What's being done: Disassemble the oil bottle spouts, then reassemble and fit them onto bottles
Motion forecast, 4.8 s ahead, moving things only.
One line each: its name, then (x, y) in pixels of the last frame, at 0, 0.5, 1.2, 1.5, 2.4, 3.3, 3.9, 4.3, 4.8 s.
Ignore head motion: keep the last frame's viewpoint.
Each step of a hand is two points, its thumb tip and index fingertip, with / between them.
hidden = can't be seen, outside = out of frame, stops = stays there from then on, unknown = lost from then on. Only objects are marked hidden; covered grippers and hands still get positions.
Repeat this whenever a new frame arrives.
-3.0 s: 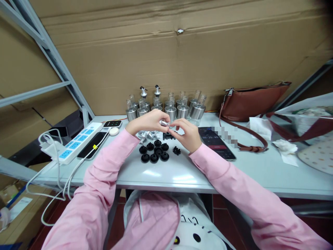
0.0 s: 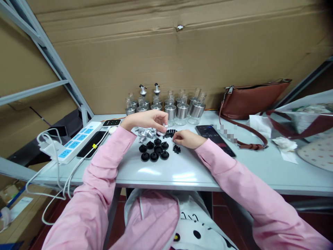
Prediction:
silver pour spout: hidden hidden hidden hidden hidden hidden (175, 118) (163, 124) (152, 127)
black round stopper: hidden hidden hidden hidden hidden hidden (176, 125) (170, 128) (162, 133)
left hand: (167, 132)/(166, 127) (167, 132)/(166, 128) (167, 133)/(166, 128) (167, 132)/(166, 127) (167, 132)/(166, 127) (167, 131)/(167, 127) (170, 124)/(174, 121) (165, 127)/(164, 125) (163, 134)/(160, 133)
right hand: (175, 141)/(173, 142) (172, 141)/(175, 147) (172, 146)/(173, 148) (172, 146)/(173, 148) (171, 153)/(175, 148) (168, 137)/(169, 137) (175, 119)/(178, 124) (164, 126)/(169, 127) (160, 133)/(170, 133)

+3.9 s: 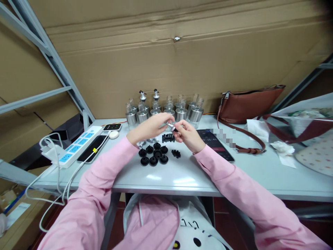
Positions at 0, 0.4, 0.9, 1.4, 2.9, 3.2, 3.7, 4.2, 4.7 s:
silver pour spout: (170, 126) (161, 130) (150, 134) (147, 133) (138, 134) (141, 131) stops
black round stopper: (175, 130) (169, 133) (161, 138) (158, 136) (153, 145) (154, 147) stops
glass oil bottle with steel sleeve: (143, 108) (143, 108) (143, 108) (143, 108) (143, 108) (143, 108) (143, 108) (143, 109) (141, 85)
silver pour spout: (143, 96) (143, 96) (143, 96) (143, 96) (143, 96) (143, 96) (143, 96) (143, 95) (129, 65)
small black spout lever: (141, 91) (141, 91) (141, 91) (141, 91) (141, 91) (141, 91) (141, 91) (135, 77) (127, 59)
left hand: (168, 129)/(173, 126) (164, 131)/(164, 130) (162, 139)/(160, 138) (155, 136)/(155, 135) (150, 138)/(147, 126) (150, 136)/(148, 126) (148, 129)/(146, 121) (147, 100)/(141, 90) (138, 68)/(126, 55)
right hand: (174, 124)/(177, 129) (163, 131)/(168, 132) (159, 137)/(169, 137) (160, 139)/(161, 142) (156, 147)/(152, 145) (153, 148)/(150, 150) (158, 140)/(155, 142) (167, 130)/(164, 131) (174, 123)/(170, 120)

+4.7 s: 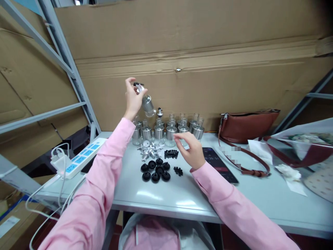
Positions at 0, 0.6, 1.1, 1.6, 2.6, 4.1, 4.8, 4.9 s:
glass oil bottle with steel sleeve: (148, 106) (172, 141) (171, 155) (171, 152) (172, 141) (148, 126) stops
silver pour spout: (139, 89) (161, 126) (157, 124) (156, 121) (156, 120) (142, 121) (155, 126) (160, 134)
small black spout lever: (138, 84) (154, 120) (154, 116) (152, 114) (151, 112) (144, 118) (158, 125) (163, 135)
left hand: (146, 91)/(137, 81) (176, 124)/(167, 123) (171, 125)/(164, 131) (170, 120)/(164, 126) (167, 117)/(167, 127) (148, 122)/(146, 121) (151, 129)/(158, 129) (154, 135)/(161, 136)
right hand: (177, 140)/(173, 137) (169, 150)/(174, 131) (176, 165)/(163, 153) (173, 158)/(163, 153) (165, 151)/(175, 132) (176, 140)/(179, 130) (173, 143)/(173, 136) (170, 145)/(171, 140)

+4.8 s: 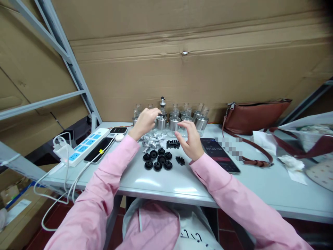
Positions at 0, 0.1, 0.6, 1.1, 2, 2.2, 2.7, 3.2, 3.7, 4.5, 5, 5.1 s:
silver pour spout: (158, 115) (163, 124) (165, 143) (157, 134) (164, 140) (164, 141) (166, 141) (161, 136) stops
small black spout lever: (161, 115) (166, 124) (170, 143) (182, 131) (178, 141) hidden hidden hidden hidden hidden hidden hidden
left hand: (153, 118)/(160, 118) (156, 125)/(163, 126) (163, 138)/(164, 143) (152, 135)/(158, 136) (167, 140)/(166, 138) (167, 140)/(165, 140) (170, 141)/(166, 140) (165, 136)/(161, 136) stops
right hand: (176, 132)/(176, 125) (173, 134)/(173, 129) (166, 141)/(175, 145) (184, 127)/(184, 134) (175, 135)/(175, 137) (169, 136)/(169, 139) (169, 136)/(171, 144) (172, 146)/(174, 150) (175, 153)/(179, 156) (174, 156)/(177, 158) (173, 159)/(176, 159) (175, 162)/(176, 160)

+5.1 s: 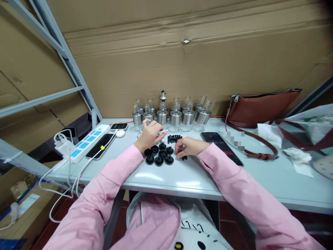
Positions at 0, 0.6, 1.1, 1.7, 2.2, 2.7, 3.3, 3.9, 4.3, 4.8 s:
silver pour spout: (162, 132) (165, 133) (170, 135) (169, 131) hidden hidden hidden (139, 124) (148, 132) (152, 133)
black round stopper: hidden hidden hidden (171, 132) (165, 139) (162, 139) (163, 136) (174, 129) (169, 135) (164, 146)
left hand: (166, 132)/(162, 132) (167, 135)/(167, 132) (171, 138)/(174, 129) (167, 134)/(174, 127) (168, 135)/(166, 136) (159, 141)/(163, 138) (159, 140)/(165, 134) (141, 128)/(140, 121) (152, 136)/(152, 128) (156, 136)/(155, 130)
right hand: (176, 157)/(177, 155) (172, 135)/(167, 133) (172, 129)/(171, 134) (171, 127)/(175, 131) (163, 134)/(171, 138) (164, 140)/(165, 144) (162, 139)/(167, 141) (176, 133)/(176, 134) (169, 138)/(168, 135) (167, 145)/(161, 144)

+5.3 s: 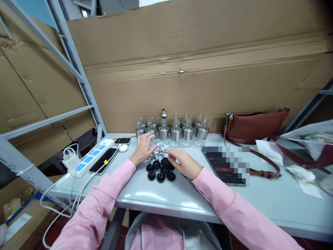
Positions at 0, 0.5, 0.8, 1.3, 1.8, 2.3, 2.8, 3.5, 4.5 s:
glass oil bottle with steel sleeve: (164, 126) (164, 126) (164, 119) (172, 118) (165, 125) (175, 137) (163, 121) (164, 125) (165, 125)
silver pour spout with black lever: (164, 114) (164, 114) (161, 104) (162, 101) (154, 109) (152, 110) (147, 109) (127, 103) (155, 121)
left hand: (157, 146)/(156, 138) (165, 115)/(162, 107) (164, 108)/(162, 100) (160, 98)/(161, 96) (170, 108)/(167, 111) (157, 104)/(159, 108) (158, 103)/(155, 104) (138, 97)/(132, 98) (158, 125)/(158, 118)
right hand: (169, 159)/(162, 154) (173, 154)/(167, 148) (176, 150)/(171, 143) (164, 127)/(174, 108) (161, 136)/(161, 125) (172, 124)/(160, 130) (156, 130)/(159, 117) (159, 130)/(165, 119) (162, 133)/(166, 129)

